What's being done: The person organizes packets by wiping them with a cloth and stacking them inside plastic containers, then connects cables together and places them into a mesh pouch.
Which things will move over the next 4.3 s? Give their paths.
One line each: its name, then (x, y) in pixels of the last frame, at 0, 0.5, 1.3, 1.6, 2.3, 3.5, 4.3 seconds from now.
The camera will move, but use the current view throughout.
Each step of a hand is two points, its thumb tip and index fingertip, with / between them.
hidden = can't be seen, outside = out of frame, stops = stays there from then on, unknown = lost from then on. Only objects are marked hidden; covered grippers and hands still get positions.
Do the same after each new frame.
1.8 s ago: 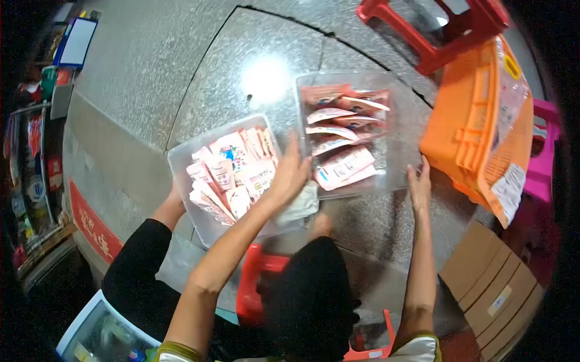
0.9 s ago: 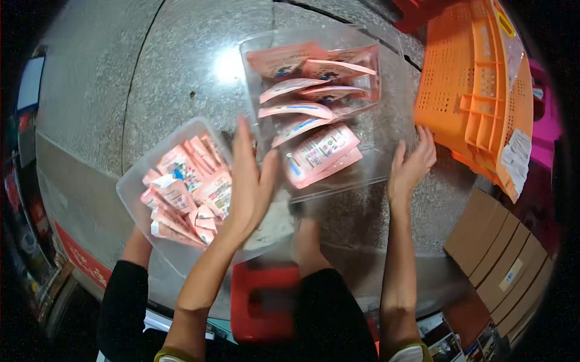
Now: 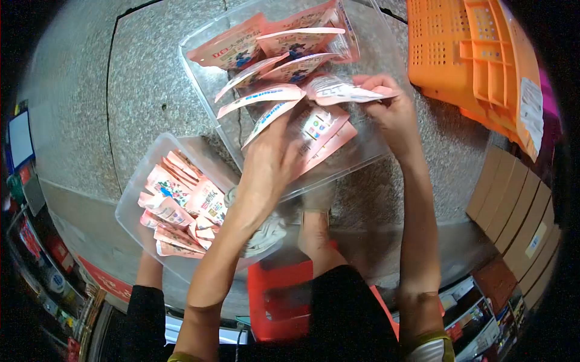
pink refill pouch: (315, 129) (316, 119) (358, 120) (353, 126) (301, 140) (298, 145) (305, 139)
pink refill pouch: (331, 147) (331, 147) (299, 150) (298, 150) (286, 171) hidden hidden
pink refill pouch: (349, 91) (337, 72) stops
left hand: (300, 140)/(289, 113) (321, 146)/(310, 133) (337, 179)/(338, 163) (329, 188)/(316, 159) (323, 196)/(316, 177) (319, 145)/(302, 130) (320, 147)/(302, 129)
right hand: (356, 97)/(362, 90) (348, 104)/(356, 99) (349, 132)/(350, 119) (371, 136)/(359, 89) (292, 161)/(281, 139) (296, 111)/(290, 89) (314, 111)/(308, 106)

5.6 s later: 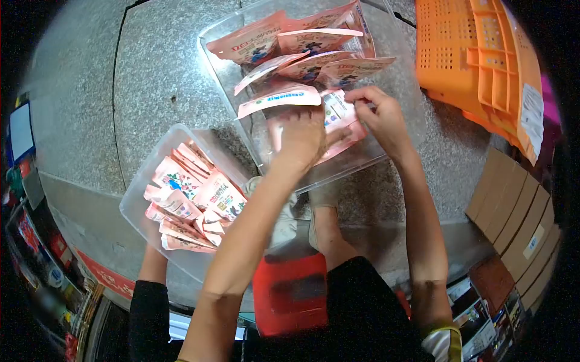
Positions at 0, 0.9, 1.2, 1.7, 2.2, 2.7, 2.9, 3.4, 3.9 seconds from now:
pink refill pouch: (328, 116) (294, 140) (291, 151) (301, 132) (287, 135) (314, 149) (314, 151) (337, 140) hidden
pink refill pouch: (279, 99) (285, 87) (295, 96) (295, 97) (287, 108) (318, 107) (321, 111) (320, 119) hidden
pink refill pouch: (355, 71) (355, 71) (355, 71) (355, 71) (355, 71) (355, 71) (355, 71) (348, 86) (293, 111)
left hand: (344, 131)/(318, 107) (344, 148)/(324, 115) (346, 145)/(336, 124) (339, 144)/(324, 111) (335, 153)/(318, 119) (304, 111)/(298, 102) (310, 112)/(306, 105) (332, 134)/(324, 109) (338, 143)/(326, 118)
right hand: (359, 105)/(352, 94) (297, 103)/(300, 93) (299, 109)/(300, 117) (335, 138)/(330, 126) (296, 96)/(293, 93) (312, 129)/(312, 127) (332, 128)/(321, 119) (359, 99)/(368, 86) (320, 112)/(308, 95)

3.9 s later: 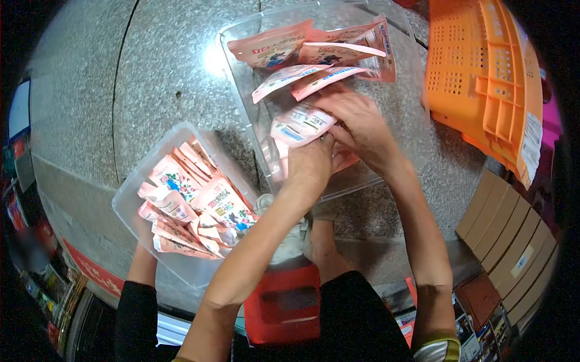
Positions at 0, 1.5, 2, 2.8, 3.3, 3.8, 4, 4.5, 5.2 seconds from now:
pink refill pouch: (306, 123) (322, 116) (292, 129) (302, 125) (296, 131) (332, 127) (332, 127) hidden hidden
pink refill pouch: (328, 81) (328, 81) (302, 96) (302, 99) (292, 110) (301, 105) (302, 104) (291, 110) (276, 122)
pink refill pouch: (288, 79) (288, 79) (288, 79) (288, 79) (288, 79) (288, 79) (288, 79) (284, 72) (290, 99)
left hand: (344, 158)/(335, 132) (335, 143)/(331, 115) (336, 149)/(333, 126) (332, 138)/(330, 117) (328, 163)/(326, 139) (331, 146)/(319, 101) (329, 147)/(320, 105) (325, 146)/(322, 108) (328, 142)/(322, 107)
right hand: (332, 127)/(322, 108) (362, 91)/(366, 76) (321, 101)/(310, 95) (331, 95)/(329, 88) (317, 111)/(308, 100) (338, 83)/(329, 70) (345, 81)/(343, 68) (310, 82)/(308, 73) (322, 98)/(310, 87)

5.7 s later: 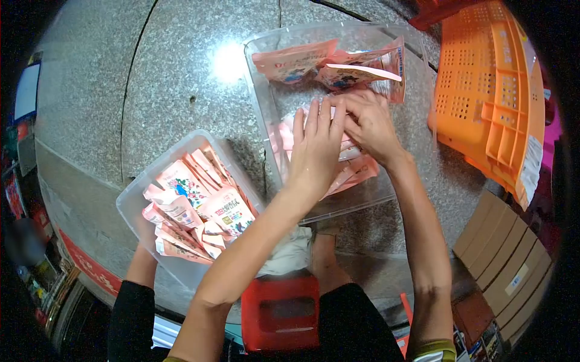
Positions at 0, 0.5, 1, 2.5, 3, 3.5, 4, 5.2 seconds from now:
pink refill pouch: (324, 110) (332, 107) (309, 117) hidden hidden hidden hidden hidden
pink refill pouch: (360, 76) (358, 75) (335, 89) (303, 95) (325, 89) (300, 98) hidden (342, 118)
pink refill pouch: (361, 57) (361, 57) (361, 57) (361, 57) (359, 56) (347, 75) (301, 95) (327, 95)
left hand: (343, 154)/(341, 104) (335, 160)/(341, 111) (340, 159)/(341, 117) (327, 141)/(328, 129) (323, 140)/(322, 93) (325, 143)/(322, 104) (325, 143)/(331, 118) (328, 121)/(310, 99)
right hand: (347, 113)/(337, 103) (377, 86)/(382, 67) (360, 92)/(352, 76) (316, 104)/(307, 92) (365, 78)/(366, 65) (367, 81)/(365, 70) (317, 95)/(309, 87) (349, 103)/(339, 70)

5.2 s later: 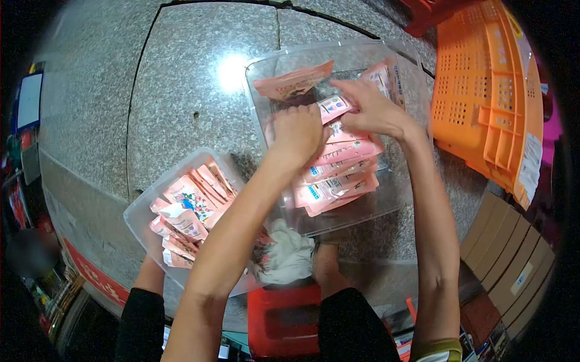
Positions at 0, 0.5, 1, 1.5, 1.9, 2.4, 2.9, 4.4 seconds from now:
pink refill pouch: (326, 110) (288, 112) (334, 111) (345, 118) stops
pink refill pouch: (294, 82) (290, 87) (310, 93) (326, 87) (328, 93) (331, 95) (329, 95) (319, 97)
pink refill pouch: (383, 82) (383, 82) (383, 82) (383, 82) (383, 82) (383, 82) (383, 82) (378, 95)
left hand: (328, 134)/(310, 113) (329, 132)/(315, 113) (327, 133)/(320, 106) (320, 107)/(316, 71) (337, 129)/(316, 105) (343, 124)/(326, 94) (344, 127)/(324, 91) (334, 129)/(322, 92)
right hand: (348, 117)/(337, 84) (295, 95)/(285, 73) (334, 86)/(326, 79) (331, 85)/(326, 78) (384, 121)/(368, 121) (369, 132)/(346, 133) (368, 144)/(340, 165) (376, 110)/(379, 98)

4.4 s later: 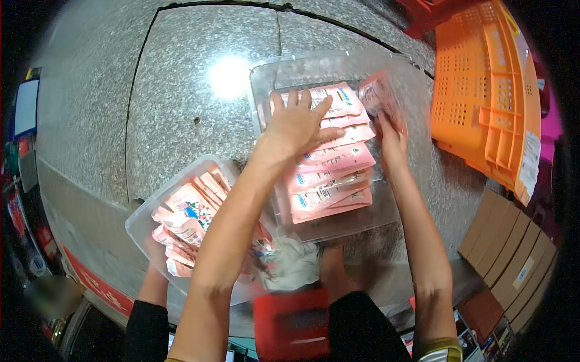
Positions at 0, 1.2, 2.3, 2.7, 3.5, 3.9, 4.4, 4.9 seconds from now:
pink refill pouch: (322, 101) (305, 106) (316, 106) stops
pink refill pouch: (381, 98) (302, 89) (316, 87) stops
left hand: (337, 133)/(325, 96) (327, 140)/(321, 109) (290, 160)/(298, 111) (279, 155)/(240, 121) (276, 152)/(245, 121) stops
right hand: (379, 113)/(381, 100) (335, 95)/(323, 82) (420, 187)/(417, 181) (417, 185)/(420, 176) (358, 132)/(355, 134) (385, 118)/(355, 118) (397, 134)/(367, 134) (381, 149)/(352, 150)

